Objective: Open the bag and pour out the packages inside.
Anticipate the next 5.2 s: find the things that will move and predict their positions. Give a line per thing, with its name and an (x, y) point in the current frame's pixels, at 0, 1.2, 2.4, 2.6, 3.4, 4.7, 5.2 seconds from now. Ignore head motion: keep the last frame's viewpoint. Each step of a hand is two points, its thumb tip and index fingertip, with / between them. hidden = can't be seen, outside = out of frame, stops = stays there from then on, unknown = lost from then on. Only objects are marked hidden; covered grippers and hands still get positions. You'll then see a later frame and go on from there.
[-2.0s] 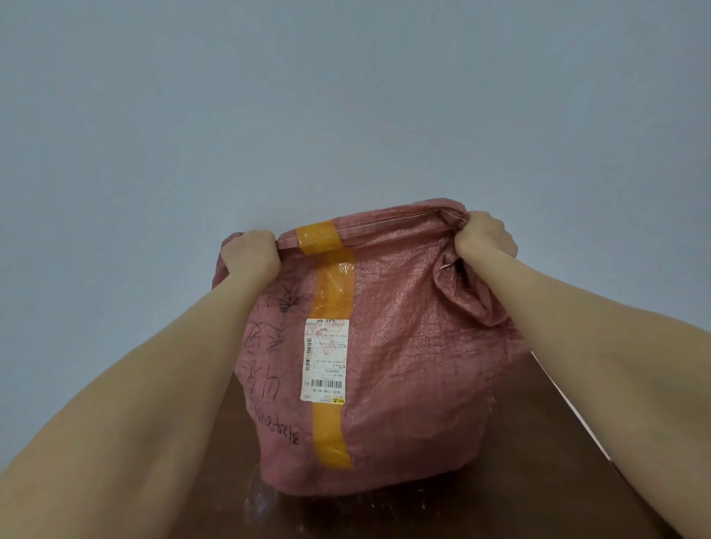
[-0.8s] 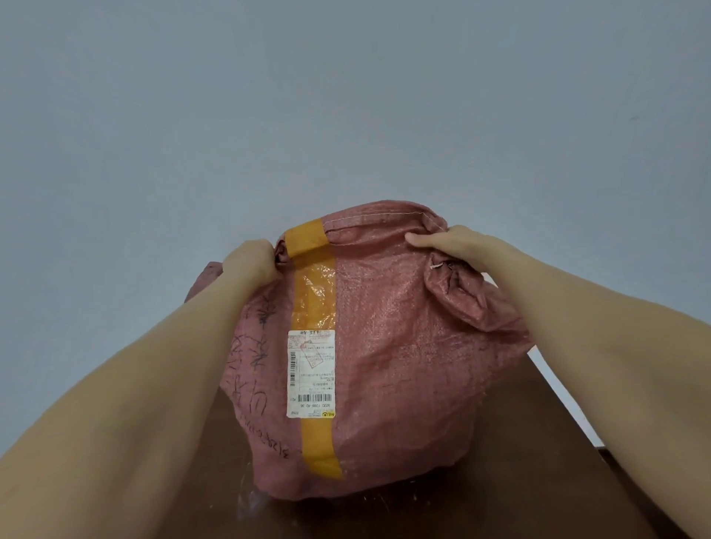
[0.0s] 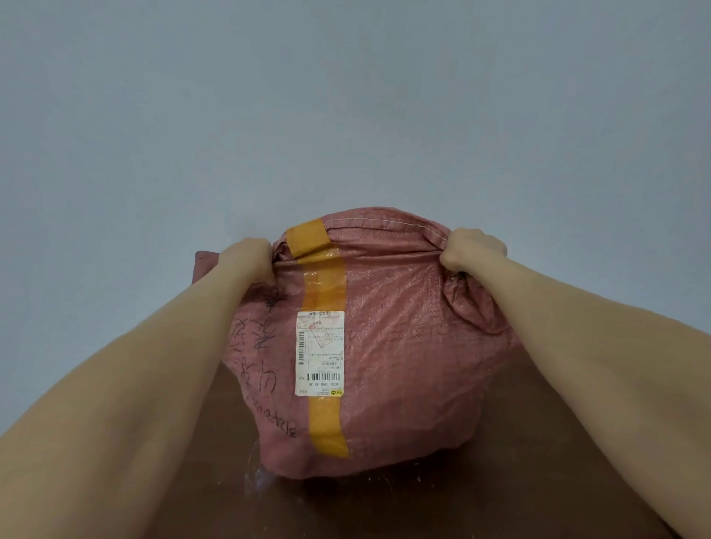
red woven sack with yellow tape: (364, 342) (360, 334) (366, 303) (368, 300) (370, 294) (379, 344) (377, 350)
left hand: (269, 283)/(262, 272) (251, 254)/(257, 261) (251, 201)/(260, 205) (252, 197)/(259, 200) (254, 183)/(263, 189) (342, 297)/(335, 295) (286, 298)/(281, 295)
right hand: (457, 254)/(458, 246) (447, 236)/(448, 238) (462, 184)/(456, 185) (466, 180)/(458, 183) (478, 168)/(472, 167) (470, 236)/(467, 237) (442, 291)/(456, 270)

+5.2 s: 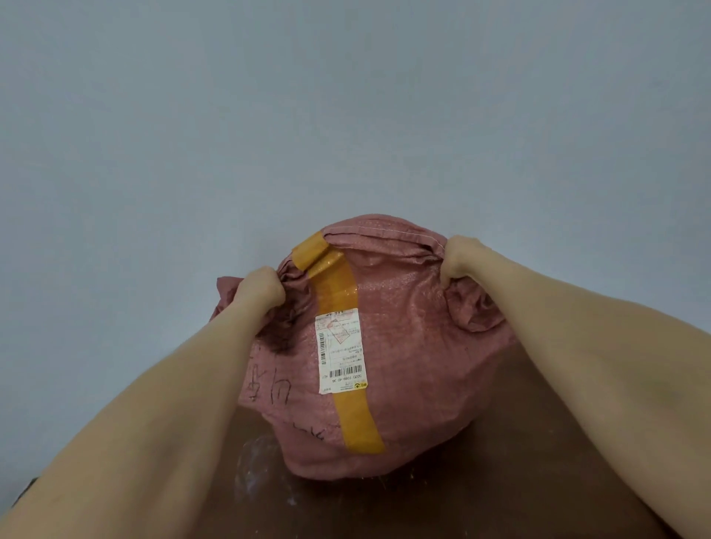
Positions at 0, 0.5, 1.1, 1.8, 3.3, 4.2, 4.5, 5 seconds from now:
red woven sack with yellow tape: (369, 348) (372, 358) (375, 352) (366, 339) (368, 311) (365, 303) (366, 301) (362, 290)
left hand: (273, 296)/(269, 293) (312, 310)/(303, 312) (296, 277)/(301, 277) (253, 268)/(251, 266) (242, 222)/(247, 225) (240, 203)/(245, 204) (241, 194)/(247, 197) (232, 185)/(244, 184)
right hand: (434, 287)/(449, 265) (438, 300)/(443, 282) (438, 299)/(447, 282) (446, 248)/(454, 240) (459, 196)/(454, 199) (457, 176)/(453, 177) (459, 167)/(453, 167) (461, 157)/(454, 155)

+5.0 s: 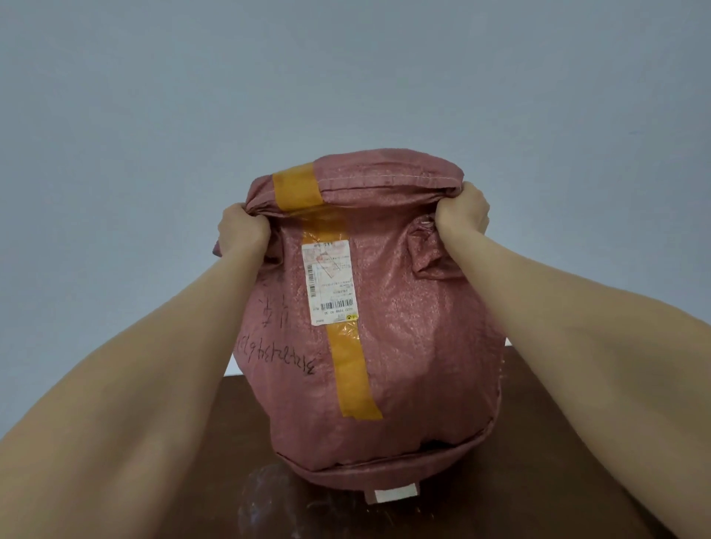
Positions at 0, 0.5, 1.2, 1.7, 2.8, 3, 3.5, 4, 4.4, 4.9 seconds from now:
red woven sack with yellow tape: (370, 318) (369, 346) (371, 366) (367, 371) (366, 347) (367, 343) (368, 330) (369, 338) (370, 337) (368, 343)
left hand: (255, 223)/(265, 222) (272, 251)/(260, 258) (295, 321)/(287, 311) (281, 298)/(273, 298) (259, 269)/(264, 266) (256, 260)/(264, 256) (255, 241)/(262, 238) (256, 241)/(264, 242) (259, 246)/(265, 247) (261, 241)/(258, 239)
right hand: (458, 200)/(451, 197) (447, 229)/(442, 227) (413, 285)/(431, 275) (454, 297)/(457, 286) (444, 251)/(450, 251) (449, 245)/(450, 245) (452, 229)/(456, 227) (453, 233)/(459, 228) (454, 232)/(460, 228) (451, 236)/(456, 234)

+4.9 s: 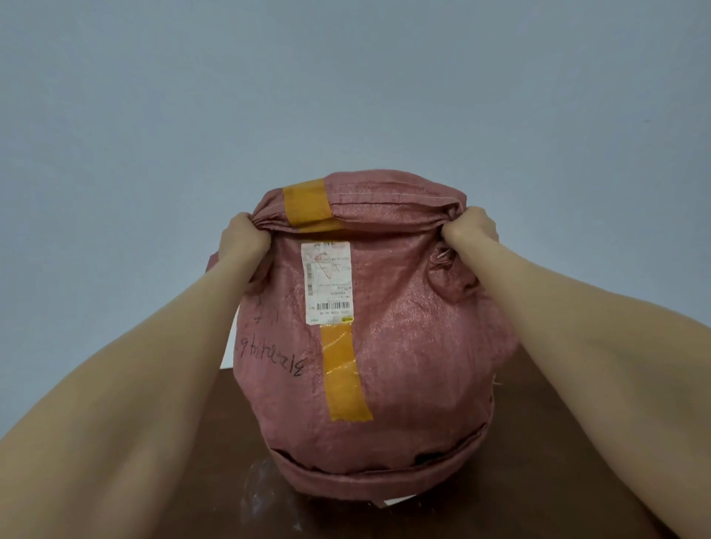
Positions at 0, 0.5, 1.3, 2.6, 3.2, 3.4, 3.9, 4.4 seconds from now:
red woven sack with yellow tape: (369, 333) (366, 349) (366, 339) (368, 339) (368, 328) (367, 331) (370, 323) (369, 341)
left hand: (260, 229)/(257, 227) (275, 285)/(254, 273) (248, 251)/(246, 248) (302, 258)/(273, 235) (266, 212)/(269, 206) (263, 209)/(264, 208) (277, 179)/(267, 190) (302, 285)/(278, 241)
right hand: (455, 224)/(461, 222) (445, 245)/(451, 244) (460, 236)/(459, 233) (444, 248)/(466, 218) (457, 206)/(449, 201) (440, 203)/(444, 196) (433, 170)/(438, 181) (398, 216)/(418, 211)

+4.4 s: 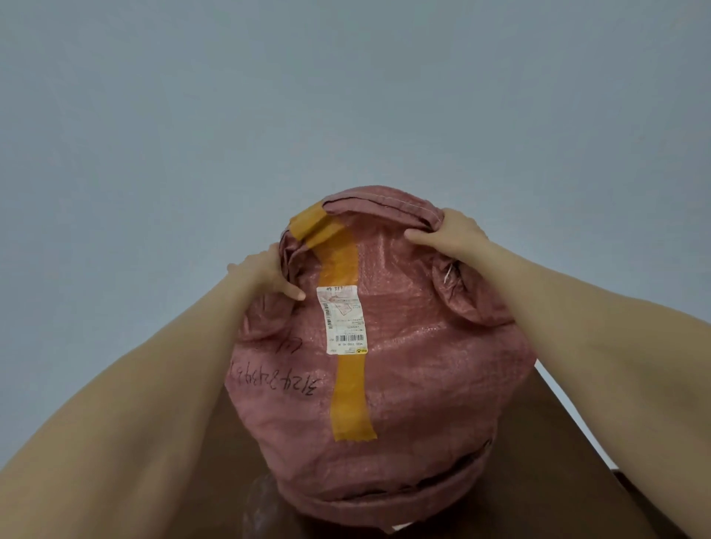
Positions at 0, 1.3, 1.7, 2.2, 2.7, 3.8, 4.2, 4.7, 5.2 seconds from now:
red woven sack with yellow tape: (372, 358) (382, 394) (382, 398) (376, 379) (370, 347) (371, 339) (371, 339) (372, 381) (378, 392)
left hand: (306, 303)/(283, 260) (331, 382)/(315, 359) (302, 374)/(295, 363) (277, 313)/(272, 308) (260, 276)/(261, 268) (259, 257)/(261, 253) (259, 252)/(258, 246) (315, 339)/(297, 325) (326, 374)/(300, 338)
right hand: (399, 235)/(419, 230) (442, 375)/(448, 341) (444, 353)/(452, 336) (458, 293)/(455, 292) (454, 260)/(450, 257) (463, 244)/(457, 242) (461, 241)/(454, 240) (414, 324)/(422, 312) (444, 354)/(450, 322)

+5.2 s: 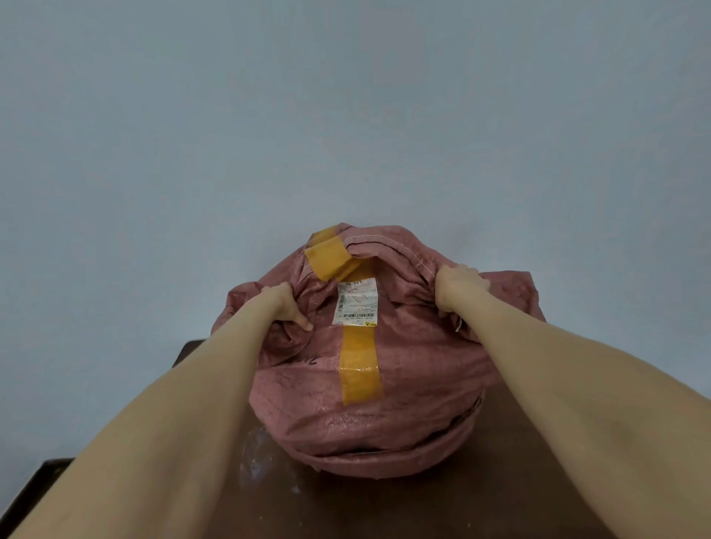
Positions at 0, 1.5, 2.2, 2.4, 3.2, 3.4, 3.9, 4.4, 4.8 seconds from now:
red woven sack with yellow tape: (372, 350) (363, 318) (364, 302) (364, 302) (364, 303) (363, 309) (365, 326) (364, 328) (367, 339)
left hand: (317, 332)/(290, 295) (260, 254)/(250, 249) (258, 230)/(251, 226) (260, 227)/(254, 225) (271, 226)/(260, 222) (300, 240)/(273, 220) (254, 243)/(249, 235) (272, 311)/(248, 280) (259, 299)/(248, 286)
right hand: (441, 312)/(449, 279) (461, 228)/(460, 224) (466, 208)/(463, 203) (468, 208)/(465, 203) (459, 209)/(454, 204) (456, 216)/(456, 209) (454, 290)/(478, 287) (457, 240)/(459, 240) (439, 298)/(461, 284)

